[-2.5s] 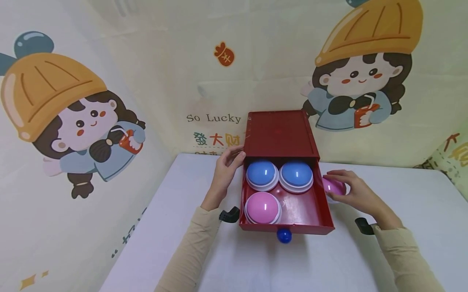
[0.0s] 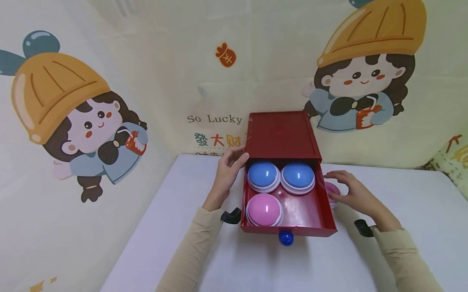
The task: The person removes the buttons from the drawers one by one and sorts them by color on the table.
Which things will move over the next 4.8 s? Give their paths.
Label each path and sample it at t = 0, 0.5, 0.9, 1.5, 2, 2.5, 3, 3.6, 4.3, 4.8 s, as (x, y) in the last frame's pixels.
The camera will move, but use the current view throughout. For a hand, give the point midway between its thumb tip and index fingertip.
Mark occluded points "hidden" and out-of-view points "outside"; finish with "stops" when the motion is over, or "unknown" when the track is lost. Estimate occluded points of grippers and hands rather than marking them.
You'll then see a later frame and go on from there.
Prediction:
right hand: (327, 188) (328, 185) (331, 181) (332, 178) (323, 178) (312, 179) (300, 183) (285, 189) (272, 197) (269, 202)

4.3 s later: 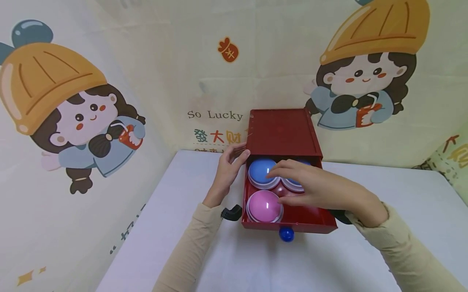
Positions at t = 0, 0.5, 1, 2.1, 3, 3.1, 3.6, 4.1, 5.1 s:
pink button with white base: (264, 208) (264, 208) (264, 208) (265, 207) (265, 206) (265, 206) (268, 203) (271, 198) (287, 190)
right hand: (274, 193) (271, 198) (265, 206) (263, 213) (263, 215) (263, 214) (265, 209) (270, 203) (286, 197)

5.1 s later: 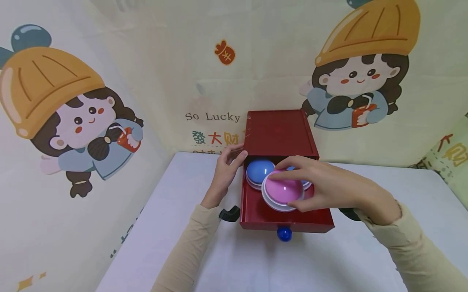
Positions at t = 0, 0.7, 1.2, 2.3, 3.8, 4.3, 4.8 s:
pink button with white base: (283, 190) (297, 185) (307, 184) (334, 176) (360, 176) (361, 178) (362, 182)
right hand: (282, 197) (297, 192) (308, 190) (336, 183) (363, 182) stops

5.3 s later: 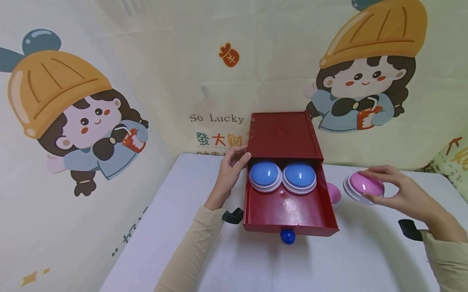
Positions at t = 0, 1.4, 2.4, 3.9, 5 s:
pink button with white base: (364, 187) (363, 195) (359, 198) stops
right hand: (366, 189) (364, 196) (359, 199) (359, 195) (351, 186)

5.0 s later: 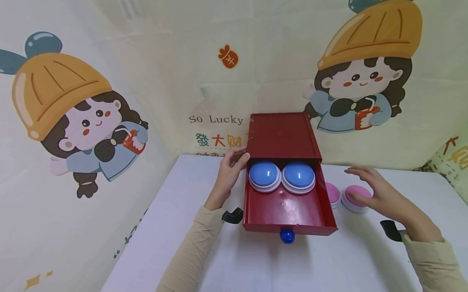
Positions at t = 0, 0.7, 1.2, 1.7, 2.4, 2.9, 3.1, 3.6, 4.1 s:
right hand: (349, 186) (343, 183) (338, 182) (331, 183) (315, 183) (308, 184) (306, 184) (296, 184) (294, 183)

